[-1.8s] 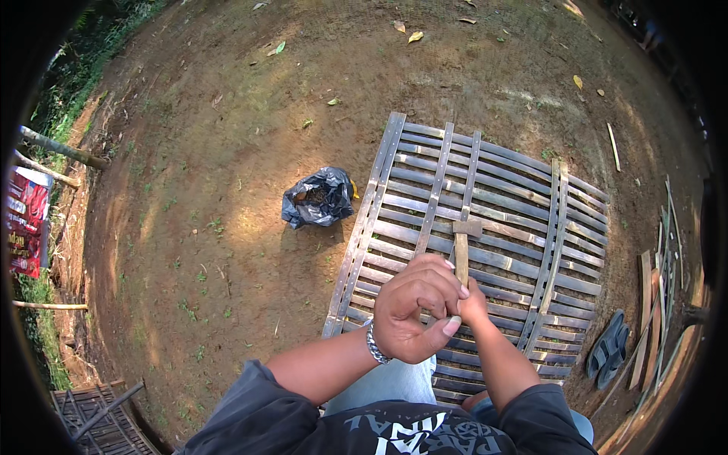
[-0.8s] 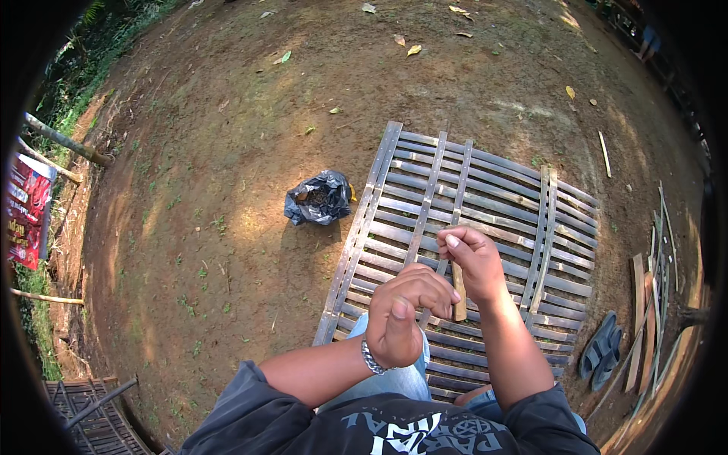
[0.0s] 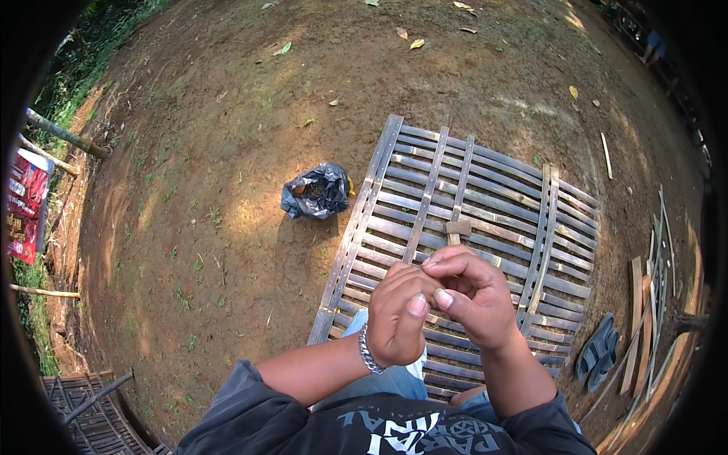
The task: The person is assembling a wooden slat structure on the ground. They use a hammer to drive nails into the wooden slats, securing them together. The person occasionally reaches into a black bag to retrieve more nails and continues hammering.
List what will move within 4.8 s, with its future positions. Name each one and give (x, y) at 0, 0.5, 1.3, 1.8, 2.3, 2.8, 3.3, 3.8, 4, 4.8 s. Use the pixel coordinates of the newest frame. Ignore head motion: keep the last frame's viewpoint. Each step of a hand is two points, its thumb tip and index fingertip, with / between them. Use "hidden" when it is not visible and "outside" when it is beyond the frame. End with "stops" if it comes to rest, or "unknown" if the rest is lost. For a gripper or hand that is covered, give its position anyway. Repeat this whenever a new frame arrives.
wooden-handled hatchet: (454, 239) (454, 239) (455, 257) (454, 257) (474, 263) (475, 271) (473, 270) (473, 270) (473, 269) (477, 251)
small metal nail: hidden hidden hidden hidden hidden (317, 170) (448, 232) stops
left hand: (423, 298)/(437, 301) (401, 248)/(412, 257) (301, 186)/(300, 190) (296, 192)/(295, 193) (294, 191)/(294, 185) (320, 176)/(318, 172) (445, 232)/(443, 231) (446, 234)/(442, 232) (445, 235)/(442, 234) (450, 236)/(447, 235)
right hand: (435, 299)/(429, 272) (427, 264)/(422, 255) (453, 298)/(464, 287) (451, 293)/(460, 285) (461, 294)/(467, 285) (459, 298)/(469, 291) (456, 298)/(466, 290) (455, 300)/(464, 292) (455, 301)/(463, 292) (471, 297)/(480, 275)

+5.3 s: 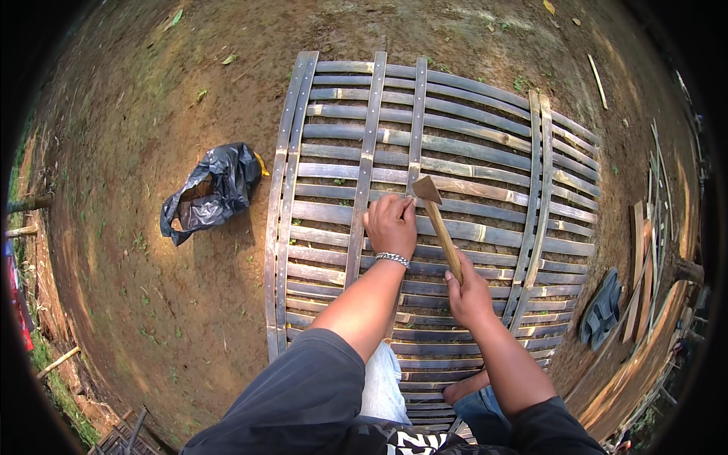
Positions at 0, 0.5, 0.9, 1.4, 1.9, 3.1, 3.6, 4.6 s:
wooden-handled hatchet: (438, 221) (447, 228) (435, 226) (455, 228) (442, 229) (463, 235) (446, 215) (438, 223)

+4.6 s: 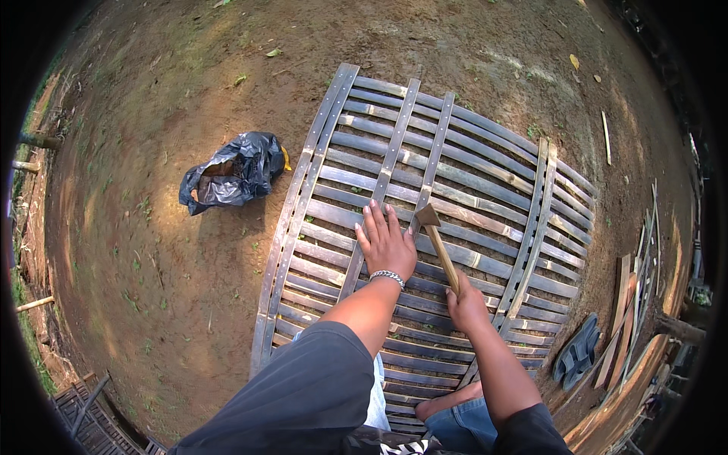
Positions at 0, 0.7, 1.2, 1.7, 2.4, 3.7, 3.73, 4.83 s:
wooden-handled hatchet: (437, 242) (422, 212) (426, 199) (453, 245) (454, 267) (456, 264) (455, 264) (509, 238)
small metal nail: hidden hidden hidden hidden hidden (240, 172) (243, 172) (425, 396)
right hand: (450, 288)/(455, 265) (423, 261)/(427, 233) (427, 243)/(432, 218) (437, 289)/(444, 280) (422, 298)/(430, 295) (423, 294)/(432, 292) (423, 295)/(432, 293) (436, 388)/(441, 316)

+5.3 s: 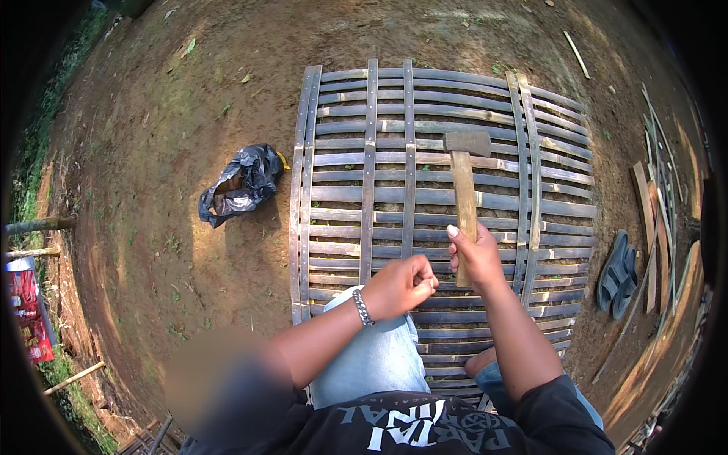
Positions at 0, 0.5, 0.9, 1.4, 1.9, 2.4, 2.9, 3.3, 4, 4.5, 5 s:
wooden-handled hatchet: (464, 188) (473, 210) (456, 225) (452, 216) (449, 216) (442, 212) (451, 209) (450, 210) (456, 206) (463, 210) (444, 198)
small metal nail: (433, 284) (402, 201) (409, 196) (410, 196) (411, 197) (413, 197) (413, 197) (414, 198) hidden hidden hidden
left hand: (428, 284)/(423, 282) (404, 201)/(400, 204) (410, 198)/(406, 198) (409, 200)/(406, 199) (411, 200)/(408, 200) (412, 203)/(409, 201) (413, 202)/(410, 202) (413, 202)/(410, 201) (388, 210)/(358, 206) (392, 222)/(360, 215) (392, 213)/(361, 205)
right hand: (449, 229)/(455, 235) (455, 241)/(460, 247) (444, 265)/(451, 264) (456, 263)/(458, 253) (461, 253)/(464, 234) (468, 248)/(465, 225) (468, 247)/(465, 223) (471, 248)/(468, 224) (480, 244)/(479, 223) (496, 232)/(486, 210) (484, 219)/(471, 198)

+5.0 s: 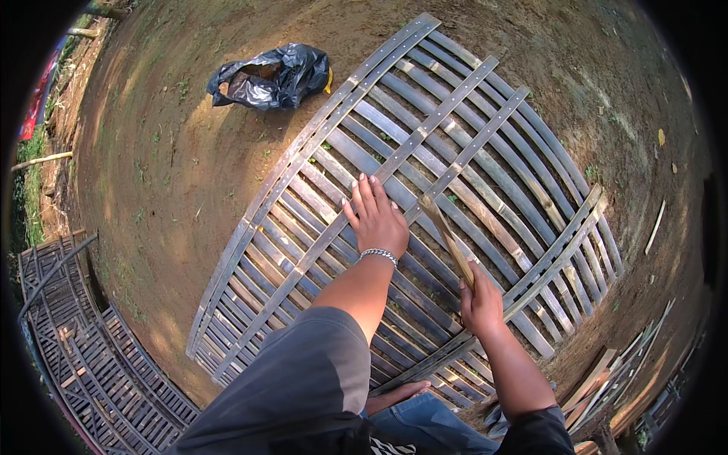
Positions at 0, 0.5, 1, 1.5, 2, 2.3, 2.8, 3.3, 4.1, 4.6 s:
wooden-handled hatchet: (446, 237) (460, 228) (493, 262) (465, 230) (515, 208) (484, 216) (550, 247) (529, 267) (484, 242) (486, 244)
right hand: (462, 286)/(468, 260) (468, 278)/(475, 254) (470, 283)/(477, 260) (470, 281)/(478, 260) (492, 271)/(503, 248) (484, 271)/(491, 250) (484, 277)/(503, 257) (472, 276)/(481, 254) (445, 271)/(456, 270) (443, 277)/(457, 275)

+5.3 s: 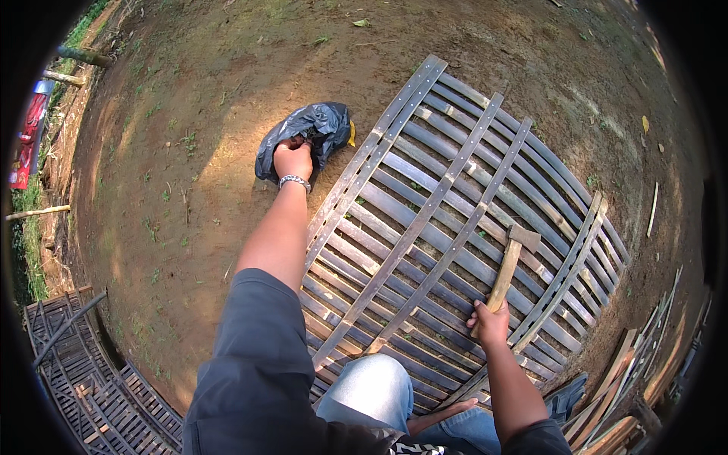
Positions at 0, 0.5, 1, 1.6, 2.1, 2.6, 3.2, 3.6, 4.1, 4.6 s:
wooden-handled hatchet: (508, 264) (509, 266) (505, 264) (505, 268) (462, 245) (451, 240) (449, 241) (458, 236) (461, 237) (468, 222)
small metal nail: hidden (293, 129) (401, 217) (417, 222) (420, 219) (420, 220) (419, 220) (422, 219) hidden hidden
left hand: (309, 141)/(305, 141) (294, 129)/(293, 132) (399, 215)/(394, 214) (417, 224)/(413, 224) (418, 221)/(415, 224) (421, 223)/(416, 224) (420, 223)/(416, 224) (421, 223)/(417, 224) (412, 228)/(389, 202) (407, 228)/(389, 202)
right hand: (477, 301)/(487, 297) (475, 301)/(485, 297) (474, 298)/(484, 293) (473, 304)/(483, 298) (468, 296)/(474, 274) (475, 285)/(477, 259) (476, 282)/(477, 257) (479, 281)/(480, 257) (474, 288)/(478, 263) (479, 273)/(480, 247)

